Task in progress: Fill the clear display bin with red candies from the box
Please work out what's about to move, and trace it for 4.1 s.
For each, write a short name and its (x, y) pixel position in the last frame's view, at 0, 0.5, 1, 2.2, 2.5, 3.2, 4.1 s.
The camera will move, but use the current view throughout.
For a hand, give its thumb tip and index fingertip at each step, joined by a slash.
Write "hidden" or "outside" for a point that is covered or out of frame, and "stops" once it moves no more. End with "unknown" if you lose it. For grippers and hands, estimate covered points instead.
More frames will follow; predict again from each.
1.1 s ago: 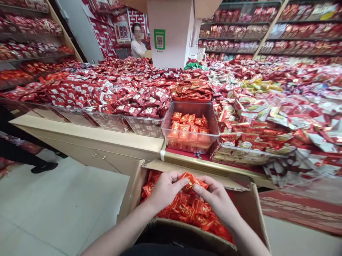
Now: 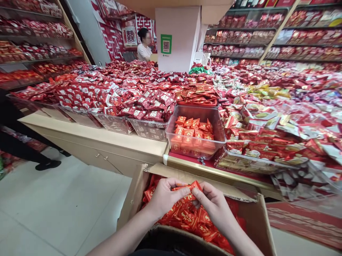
red candy packet with gold print: (191, 190) (183, 190) hidden hidden hidden hidden hidden
left hand: (191, 189)/(190, 188) (169, 184)/(173, 183) (148, 172)/(148, 162) stops
right hand: (194, 190)/(194, 197) (190, 184)/(190, 191) (180, 120)/(182, 122) (172, 170)/(173, 174) unknown

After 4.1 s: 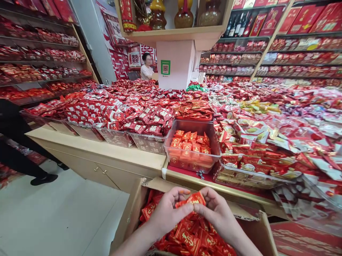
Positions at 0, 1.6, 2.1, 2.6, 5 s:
left hand: (194, 205)/(193, 200) (197, 154)/(198, 147) (205, 157)/(206, 156) (192, 216)/(193, 194) (195, 193)/(200, 184)

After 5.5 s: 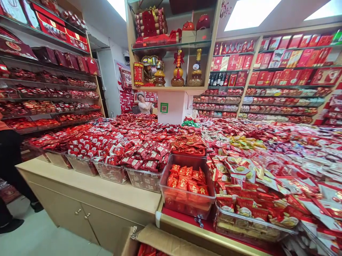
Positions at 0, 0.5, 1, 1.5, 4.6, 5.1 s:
red candy packet with gold print: hidden outside outside (195, 246) (194, 172) (194, 172)
left hand: (166, 232)/(173, 219) outside outside outside/(203, 244) (178, 240)/(184, 230) (163, 236)/(166, 219)

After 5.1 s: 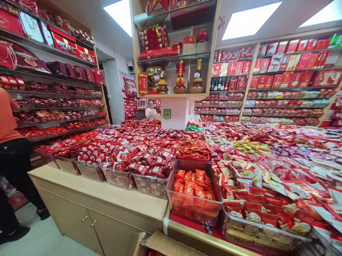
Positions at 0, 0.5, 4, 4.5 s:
red candy packet with gold print: hidden outside outside (206, 250)
left hand: (173, 241)/(175, 224) outside/(208, 243) outside/(200, 241) (206, 243)/(204, 235)

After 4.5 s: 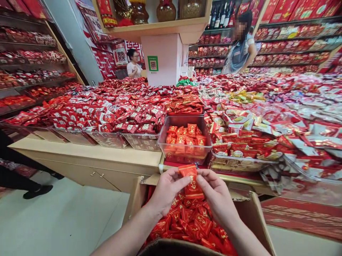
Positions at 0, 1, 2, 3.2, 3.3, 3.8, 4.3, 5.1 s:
red candy packet with gold print: (191, 182) (186, 180) (168, 132) stops
left hand: (191, 178)/(190, 173) (182, 181)/(182, 170) (156, 172)/(161, 171) stops
right hand: (197, 179)/(196, 176) (192, 179)/(192, 182) (170, 139)/(169, 136) (173, 137)/(174, 134) (173, 140)/(174, 137) (167, 141)/(169, 137) (169, 140)/(169, 140) (171, 138)/(170, 137)

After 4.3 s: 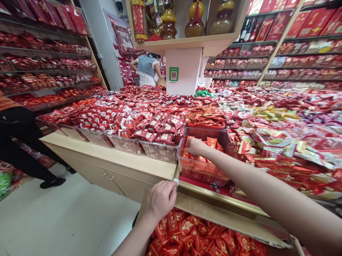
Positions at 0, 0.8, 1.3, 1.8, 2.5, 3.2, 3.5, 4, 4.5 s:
red candy packet with gold print: hidden hidden hidden hidden (207, 201) (197, 144) (191, 141) (196, 149) (200, 150)
left hand: (174, 189)/(178, 187) (173, 188)/(178, 186) (174, 188)/(178, 186) (181, 199)/(186, 194) (204, 191)/(205, 187) (173, 175)/(174, 172) (175, 180)/(176, 179) (177, 182)/(179, 182) (196, 154)/(201, 151)
right hand: (188, 152)/(188, 151) (190, 150)/(189, 149) outside unknown

